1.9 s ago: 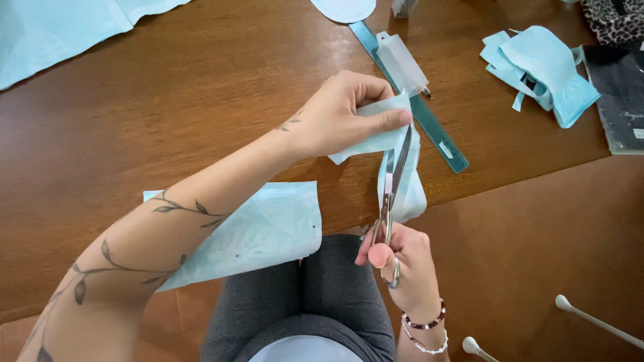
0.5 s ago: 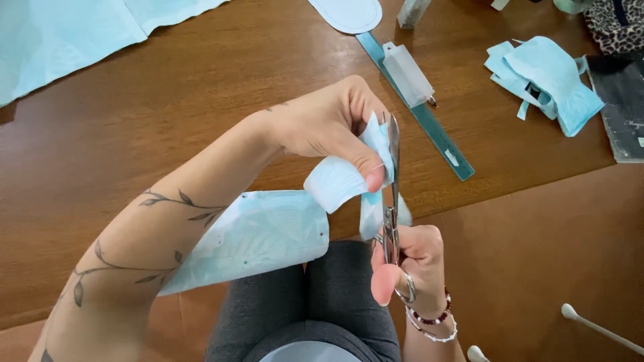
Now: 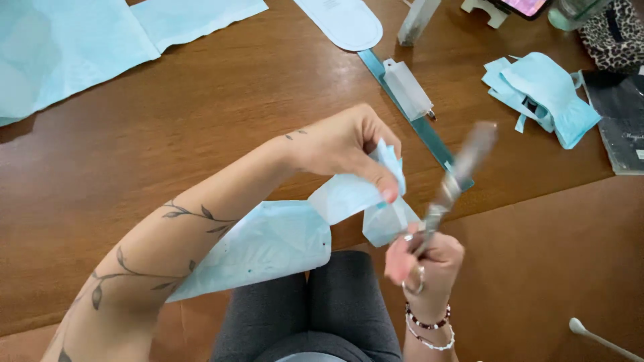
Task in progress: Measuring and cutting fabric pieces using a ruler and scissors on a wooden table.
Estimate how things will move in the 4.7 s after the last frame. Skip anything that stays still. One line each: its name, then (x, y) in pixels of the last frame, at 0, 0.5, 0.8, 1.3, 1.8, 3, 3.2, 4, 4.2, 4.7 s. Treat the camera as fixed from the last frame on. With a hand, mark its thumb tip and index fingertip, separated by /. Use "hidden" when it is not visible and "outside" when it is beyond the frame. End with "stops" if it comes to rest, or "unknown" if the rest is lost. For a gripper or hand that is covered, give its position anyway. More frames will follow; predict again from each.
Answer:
silver metal scissors: (439, 209) (500, 235) (578, 192) (615, 204) (642, 212) (443, 227) (425, 235) (362, 345) (355, 342) (361, 333)
irregular light blue fabric offcut: (377, 191) (418, 188) (446, 163) (543, 103) (520, 127) (520, 127) (520, 127) (520, 127) (520, 127) hidden
light blue leaf-print fabric panel: (260, 246) (260, 246) (260, 246) (259, 260) (284, 221) (284, 170) (263, 193) (241, 192) (248, 194) (259, 196)
left hand: (396, 199)/(386, 187) (474, 194)/(450, 173) (458, 116)/(419, 89) (295, 230)/(315, 211) (299, 169)/(293, 121) (281, 226)/(299, 201) (241, 214)/(252, 221) (313, 339)/(294, 343) (276, 270)/(303, 287) (301, 261)/(307, 251)
right hand: (392, 247)/(401, 277) (387, 203)/(433, 193) (451, 178)/(489, 190) outside (614, 203)/(582, 200) (413, 263)/(396, 256) (402, 278)/(385, 271) outside outside outside

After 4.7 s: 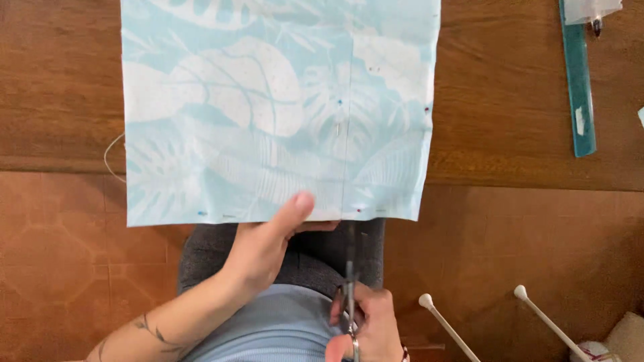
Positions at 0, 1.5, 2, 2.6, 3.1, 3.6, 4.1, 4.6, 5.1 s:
silver metal scissors: (350, 287) (347, 262) (342, 261) (349, 253) (359, 253) (357, 246) (352, 223) (359, 214) (373, 196)
light blue leaf-print fabric panel: (277, 101) (289, 110) (287, 112) (293, 125) (300, 143) (297, 142) (269, 129) (270, 111) (256, 54)
left hand: (308, 198)/(317, 183) (335, 212)/(323, 181) (331, 213)/(322, 182) (333, 227)/(320, 188) (338, 245)/(328, 232) (328, 253)/(328, 238) (301, 93)/outside (281, 80)/(298, 78) (279, 25)/outside
right hand: (341, 352)/(338, 321) (322, 327)/(333, 310) (305, 318)/(332, 309) (332, 320)/(335, 300) (333, 311)/(345, 300) (317, 286)/(339, 299) (316, 263)/(351, 262) (326, 258)/(368, 252) (352, 259)/(391, 237)

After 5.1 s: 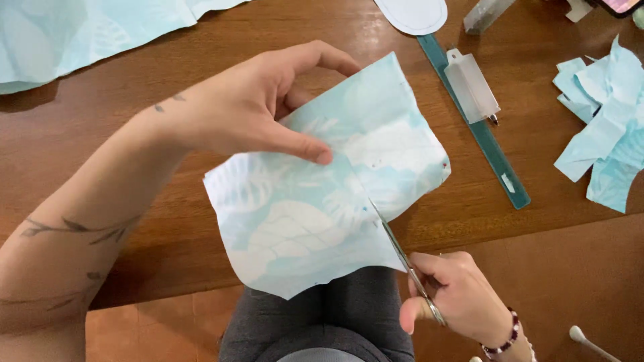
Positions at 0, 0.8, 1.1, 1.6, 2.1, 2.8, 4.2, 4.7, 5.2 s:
silver metal scissors: (404, 259) (400, 256) (401, 256) (402, 256) (397, 256) (395, 247) (391, 246) (383, 255) (380, 247)
light blue leaf-print fabric panel: (322, 186) (331, 187) (329, 189) (328, 201) (338, 217) (334, 220) (318, 233) (300, 235) (301, 238)
left hand: (330, 164)/(362, 80) (350, 156)/(375, 73) (347, 159)/(388, 85) (344, 171)/(385, 109) (366, 199)/(406, 144) (364, 196)/(406, 145) (362, 200)/(400, 170) (343, 200)/(385, 171) (346, 209)/(390, 182)
right hand: (403, 323)/(429, 294) (395, 312)/(417, 292) (387, 308)/(422, 295) (394, 320)/(417, 299) (394, 327)/(407, 293) (383, 309)/(411, 295) (376, 305)/(422, 292) (378, 322)/(406, 296) (372, 310)/(403, 296)

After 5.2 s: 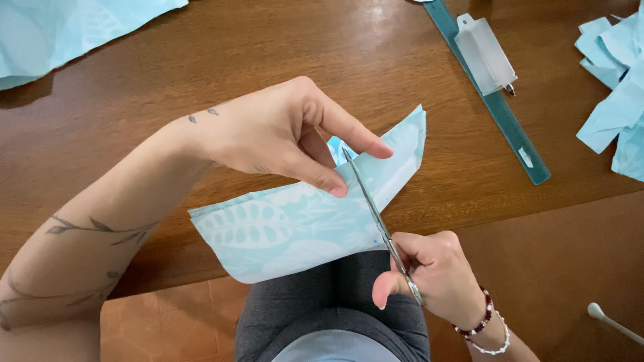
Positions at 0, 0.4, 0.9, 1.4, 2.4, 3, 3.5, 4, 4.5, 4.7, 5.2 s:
silver metal scissors: (383, 231) (383, 227) (459, 180) (444, 116) (400, 69) stops
light blue leaf-print fabric panel: (292, 226) (291, 227) (278, 159) (269, 165) stops
rectangular light blue fabric strip: hidden hidden (337, 62) (340, 61) (266, 56) (213, 196) (226, 183) (234, 166) (197, 151) (191, 142) (173, 127)
small sewing pin: hidden hidden hidden hidden hidden (244, 194) (244, 198) (253, 177) hidden hidden hidden
left hand: (342, 193)/(390, 163) (342, 193)/(388, 157) (254, 53)/(295, 35) (336, 101)/(335, 88) (201, 33)/(202, 2) (202, 204)/(204, 187) (228, 188)/(190, 149) (249, 179)/(215, 164) (229, 227)/(205, 167) (232, 214)/(190, 159) (230, 184)/(225, 174)
right hand: (377, 296)/(409, 280) (373, 289)/(419, 274) (414, 220)/(446, 227) (428, 160)/(455, 160) (283, 121)/(293, 43) (277, 219)/(284, 222) (265, 199)/(244, 194) (251, 168)/(249, 170) (259, 187)/(269, 192) (255, 187)/(263, 191) (244, 176)/(232, 172)

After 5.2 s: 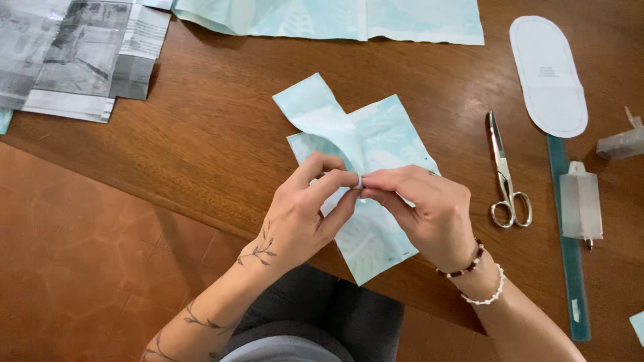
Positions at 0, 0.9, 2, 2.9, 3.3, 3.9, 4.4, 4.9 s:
rectangular light blue fabric strip: (324, 126) (286, 162) (280, 166) (280, 166) (280, 166) (280, 166) (227, 156) (28, 30)
plastic-covered gray paper pattern: (65, 50) (65, 50) (21, 32) outside outside hidden hidden hidden
left hand: (355, 190)/(357, 182) (228, 202)/(236, 201) outside outside outside (215, 99)/(198, 83) (241, 168)/(220, 137) (29, 28)/(23, 43)
right hand: (367, 190)/(362, 183) (516, 141)/(516, 139) (291, 143)/(294, 140) (344, 139)/(347, 136) (350, 156)/(351, 153) (341, 153)/(344, 152) (361, 146)/(364, 148) (358, 150)/(361, 151)

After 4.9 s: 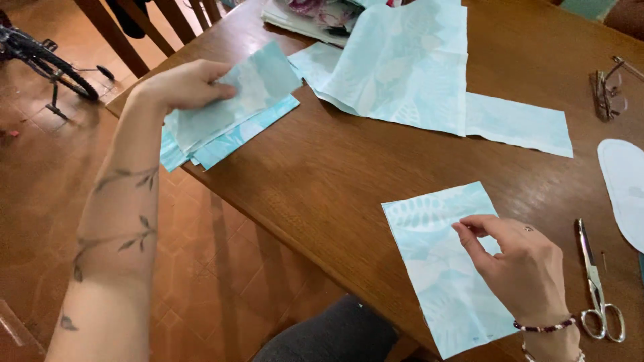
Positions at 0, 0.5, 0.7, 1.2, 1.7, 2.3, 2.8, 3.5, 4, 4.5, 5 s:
light blue leaf-print fabric panel: (453, 269) (453, 269) (453, 269) (452, 262) (469, 283) (438, 262) (451, 284) stops
rectangular light blue fabric strip: (241, 96) (233, 104) (235, 100) (276, 117) hidden hidden hidden hidden hidden hidden hidden
left hand: (235, 92)/(227, 100) (229, 93)/(226, 97) (236, 92)/(219, 80) (427, 257)/(430, 213) (463, 338)/(489, 341) (486, 336)/(489, 297) (460, 340)/(473, 323) (467, 346)/(478, 330) (469, 352)/(487, 333) (474, 352)/(490, 334) (478, 351)/(495, 335)
right hand: (461, 225)/(463, 226) (462, 228)/(460, 228) (466, 225)/(469, 226) (537, 332)/(541, 324) outside outside outside (603, 265)/(604, 274) outside outside outside

